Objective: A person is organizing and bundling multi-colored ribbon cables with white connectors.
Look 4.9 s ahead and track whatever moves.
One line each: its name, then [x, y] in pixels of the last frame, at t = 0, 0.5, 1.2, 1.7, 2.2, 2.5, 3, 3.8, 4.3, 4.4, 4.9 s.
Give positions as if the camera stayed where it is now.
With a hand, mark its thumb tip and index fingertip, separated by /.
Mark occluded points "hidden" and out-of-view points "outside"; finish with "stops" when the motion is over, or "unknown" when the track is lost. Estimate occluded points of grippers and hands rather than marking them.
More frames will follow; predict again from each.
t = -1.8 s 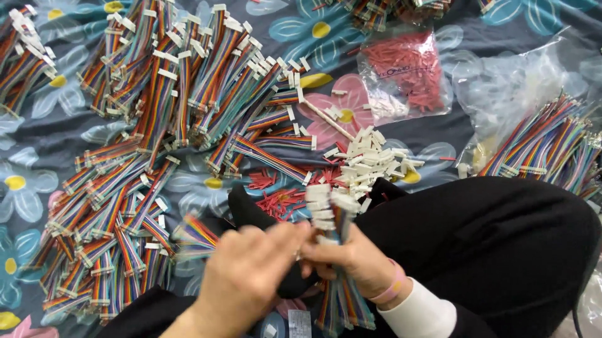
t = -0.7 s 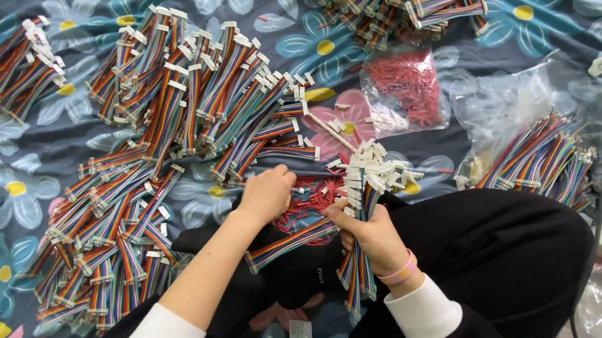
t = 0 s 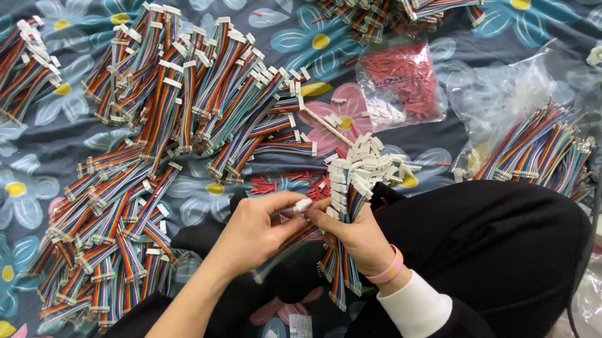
bundle of rainbow ribbon cables: [342, 230] [343, 234] [340, 246] [340, 249] [338, 253] [336, 254] [338, 249] [341, 234] [349, 223] stops
rainbow ribbon cable: [268, 214] [270, 230] [255, 251] [261, 255] [258, 261] [257, 259] [249, 250] [228, 155] [212, 227] [210, 245] [265, 179]
rainbow ribbon cable: [287, 249] [312, 233] [308, 239] [309, 237] [306, 239] [305, 239] [303, 245] hidden hidden hidden hidden
rainbow ribbon cable: hidden hidden hidden hidden hidden hidden hidden hidden [275, 221] [269, 246] [285, 252]
left hand: [301, 222]/[312, 206] [307, 238]/[310, 216] [305, 251]/[308, 231] [293, 250]/[311, 228] [301, 257]/[309, 228] [302, 259]/[307, 227] [284, 254]/[296, 229] [244, 156]/[241, 151] [250, 223]/[248, 232] [252, 245]/[258, 253] [288, 183]/[287, 178]
right hand: [311, 211]/[313, 210] [311, 219]/[311, 223] [308, 242]/[313, 253] [309, 243]/[316, 254] [304, 243]/[312, 258] [306, 242]/[312, 258] [305, 244]/[310, 253] [320, 204]/[337, 222] [321, 202]/[318, 202] [321, 210]/[324, 210] [321, 207]/[318, 201]

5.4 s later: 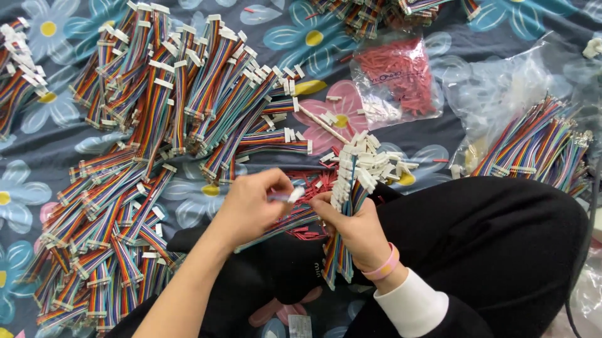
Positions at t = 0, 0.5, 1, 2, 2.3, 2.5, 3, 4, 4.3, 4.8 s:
bundle of rainbow ribbon cables: [345, 214] [343, 226] [339, 230] [333, 245] [335, 248] [329, 248] [330, 249] [334, 248] [332, 247] [342, 237]
rainbow ribbon cable: [263, 197] [263, 242] [266, 235] [245, 258] [248, 259] [242, 259] [242, 258] [233, 252] [247, 254] [229, 208]
rainbow ribbon cable: [277, 230] [275, 257] [273, 288] [301, 240] [300, 238] [295, 242] [296, 243] [297, 245] [297, 250] hidden
left hand: [291, 203]/[291, 195] [279, 239]/[305, 208] [306, 246]/[307, 219] [298, 254]/[295, 224] [282, 254]/[294, 227] [294, 258]/[294, 234] [293, 260]/[295, 234] [275, 254]/[279, 235] [288, 255]/[282, 256] [259, 206]/[264, 187]
right hand: [312, 199]/[314, 201] [311, 217]/[308, 212] [308, 228]/[309, 228] [300, 239]/[310, 254] [302, 241]/[305, 250] [297, 248]/[299, 249] [296, 247]/[300, 254] [298, 243]/[308, 259] [297, 250]/[299, 257] [335, 210]/[330, 220]

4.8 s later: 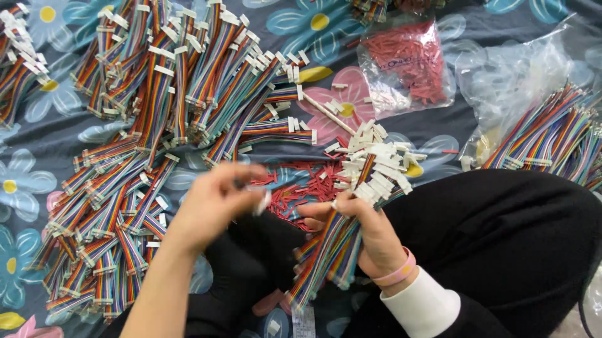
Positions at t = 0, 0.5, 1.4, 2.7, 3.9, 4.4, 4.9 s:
bundle of rainbow ribbon cables: [345, 230] [331, 226] [367, 199] [348, 225] stops
rainbow ribbon cable: [230, 199] [268, 138] [276, 180] [254, 239] [256, 253] [251, 234] [258, 237]
rainbow ribbon cable: [280, 137] [287, 131] [297, 221] [312, 230] hidden [317, 223] [314, 231]
left hand: [261, 198]/[266, 178] [284, 140]/[282, 128] [289, 177]/[298, 168] [291, 244]/[305, 221] [280, 254]/[309, 225] [309, 280]/[309, 212] [294, 242]/[301, 219]
right hand: [338, 203]/[333, 213] [289, 241]/[298, 242] [340, 191]/[333, 194] [314, 229]/[313, 209] [307, 236]/[312, 247] [317, 218]/[323, 231] [316, 225]/[317, 235]

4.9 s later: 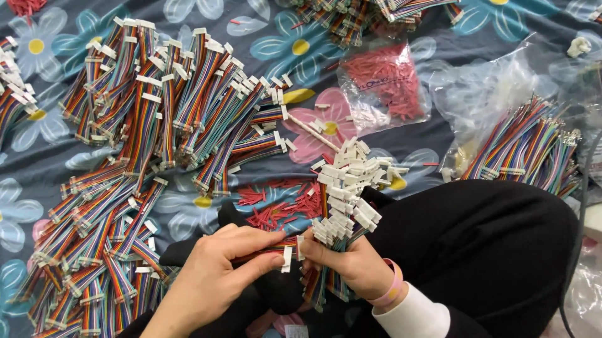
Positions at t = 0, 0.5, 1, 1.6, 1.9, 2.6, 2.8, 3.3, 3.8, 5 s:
bundle of rainbow ribbon cables: [335, 239] [330, 241] [331, 242] [337, 224] [339, 219] [336, 220] [330, 224] [333, 226] [338, 232] [327, 246]
rainbow ribbon cable: [245, 257] [251, 255] [199, 161] [193, 159] [223, 244] [231, 191] [231, 193] [235, 190] [254, 256] [230, 262]
rainbow ribbon cable: hidden hidden hidden hidden [280, 230] [263, 233] [274, 255] [276, 254] hidden [297, 249]
left hand: [280, 260]/[287, 237] [295, 264]/[302, 239] [235, 163]/[220, 154] [211, 162]/[210, 152] [245, 257]/[253, 246] [254, 191]/[258, 177] [260, 195]/[257, 181] [259, 192]/[257, 189] [271, 262]/[298, 223] [273, 279]/[287, 232]
right hand: [302, 242]/[303, 252] [297, 250]/[299, 263] [315, 224]/[300, 241] [317, 201]/[310, 205] [312, 209]/[309, 205] [306, 228]/[302, 220] [305, 229]/[297, 230] [301, 235]/[304, 233] [304, 230]/[300, 226] [298, 245]/[299, 235]

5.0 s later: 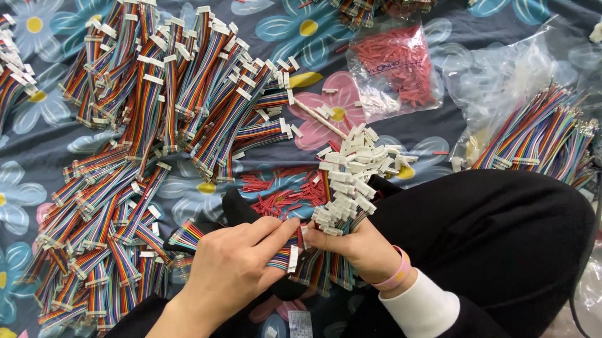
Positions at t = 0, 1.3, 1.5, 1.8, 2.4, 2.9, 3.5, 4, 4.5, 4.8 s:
bundle of rainbow ribbon cables: [334, 235] [330, 242] [329, 244] [329, 248] [327, 246] [330, 242] [342, 220] [335, 213] [321, 198] [343, 155]
rainbow ribbon cable: [235, 249] [237, 261] [239, 260] [240, 263] [242, 262] [235, 252] [216, 180] [169, 90] [227, 218] [232, 203]
rainbow ribbon cable: [303, 237] [300, 240] [300, 236] [299, 240] [298, 236] [297, 240] [281, 237] [303, 225] hidden hidden
rainbow ribbon cable: hidden hidden hidden hidden hidden hidden hidden [170, 61] [244, 234] [256, 213]
left hand: [279, 266]/[293, 220] [254, 269]/[298, 224] [263, 259]/[298, 219] [262, 263]/[298, 223] [295, 250]/[296, 219] [282, 252]/[291, 223] [265, 191]/[260, 163] [190, 81]/[186, 87] [268, 205]/[268, 219] [268, 194]/[268, 212]
right hand: [304, 233]/[306, 222] [300, 235]/[307, 233] [302, 232]/[304, 235] [299, 236]/[301, 229] [300, 233]/[301, 235] [298, 236]/[302, 234] [325, 205]/[301, 207] [323, 188]/[303, 206] [285, 201]/[299, 192] [335, 133]/[333, 142]

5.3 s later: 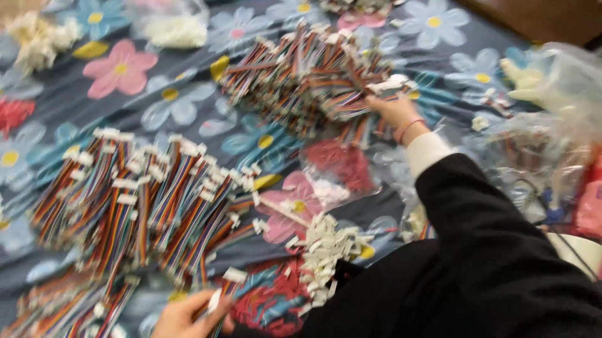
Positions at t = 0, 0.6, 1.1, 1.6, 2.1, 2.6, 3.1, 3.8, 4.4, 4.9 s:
rainbow ribbon cable: [198, 315] [222, 275] [224, 281] [229, 300] [222, 336] outside [349, 129] [354, 122] stops
rainbow ribbon cable: [222, 305] [298, 336] outside [273, 336] [276, 319] outside [274, 311] outside outside [273, 315]
rainbow ribbon cable: hidden [231, 236] [231, 236] [231, 236] [231, 236] [231, 236] [225, 230] [216, 221] [254, 254] [241, 265]
left hand: [234, 296]/[229, 321] [242, 270]/[247, 264] [252, 273]/[249, 266] [268, 297]/[264, 292] [258, 328]/[265, 295] outside [334, 142]/[329, 152] [226, 229]/[224, 227] [283, 246]/[281, 245] [274, 261]/[269, 268]
right hand: [364, 98]/[372, 93] [312, 303]/[306, 314] [299, 286]/[298, 299] [281, 291]/[277, 292] [275, 312]/[275, 319] [279, 330]/[289, 336] [302, 298]/[301, 287] [284, 325]/[283, 328] [293, 323]/[286, 332] [290, 289]/[290, 294]

